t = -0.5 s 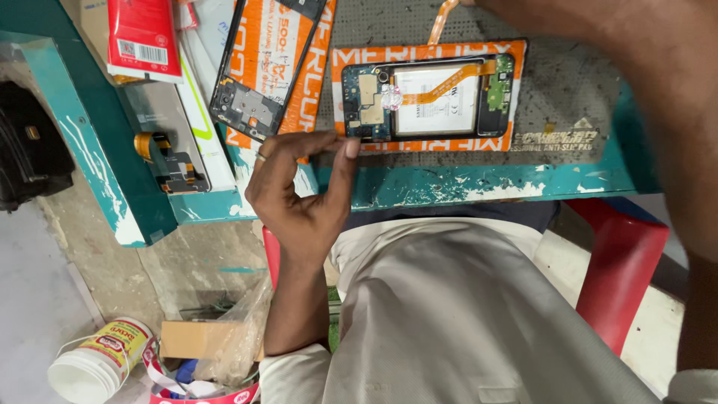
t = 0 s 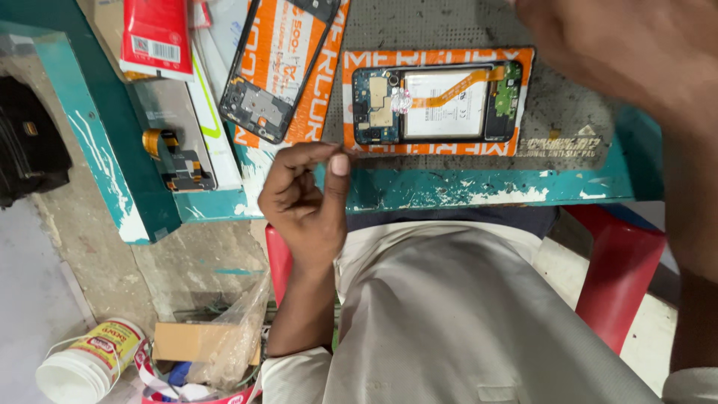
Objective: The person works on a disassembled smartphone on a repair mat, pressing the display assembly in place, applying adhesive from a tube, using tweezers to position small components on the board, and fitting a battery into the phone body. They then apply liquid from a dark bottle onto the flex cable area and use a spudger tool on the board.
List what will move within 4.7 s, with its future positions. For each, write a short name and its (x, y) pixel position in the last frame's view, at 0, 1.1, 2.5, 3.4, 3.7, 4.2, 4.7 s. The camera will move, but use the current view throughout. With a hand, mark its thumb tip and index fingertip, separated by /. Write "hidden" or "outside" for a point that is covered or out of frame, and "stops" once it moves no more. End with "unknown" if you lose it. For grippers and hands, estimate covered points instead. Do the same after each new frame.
loose orange flex cable: hidden (469, 156) (416, 86) (423, 85) (426, 84) (302, 162) (325, 199)
dark bottle of cleaner: hidden hidden (643, 37) (616, 60) (612, 58) (535, 36) (452, 59)
left hand: (347, 155)/(335, 150) (479, 117)/(478, 90) (380, 57)/(388, 62) (386, 50)/(390, 53) (387, 49)/(391, 54) (260, 134)/(267, 129) (306, 177)/(302, 176)

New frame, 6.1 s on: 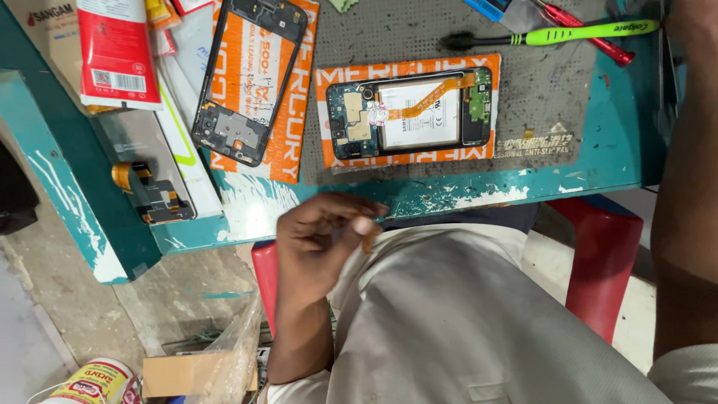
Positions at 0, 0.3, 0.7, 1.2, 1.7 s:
green and black toothbrush: (550, 36) (550, 36) (534, 37) (555, 1) hidden
left hand: (365, 219)/(362, 215) (419, 237)/(412, 229) (456, 218)/(442, 217) (456, 206)/(442, 208) (454, 204)/(442, 205)

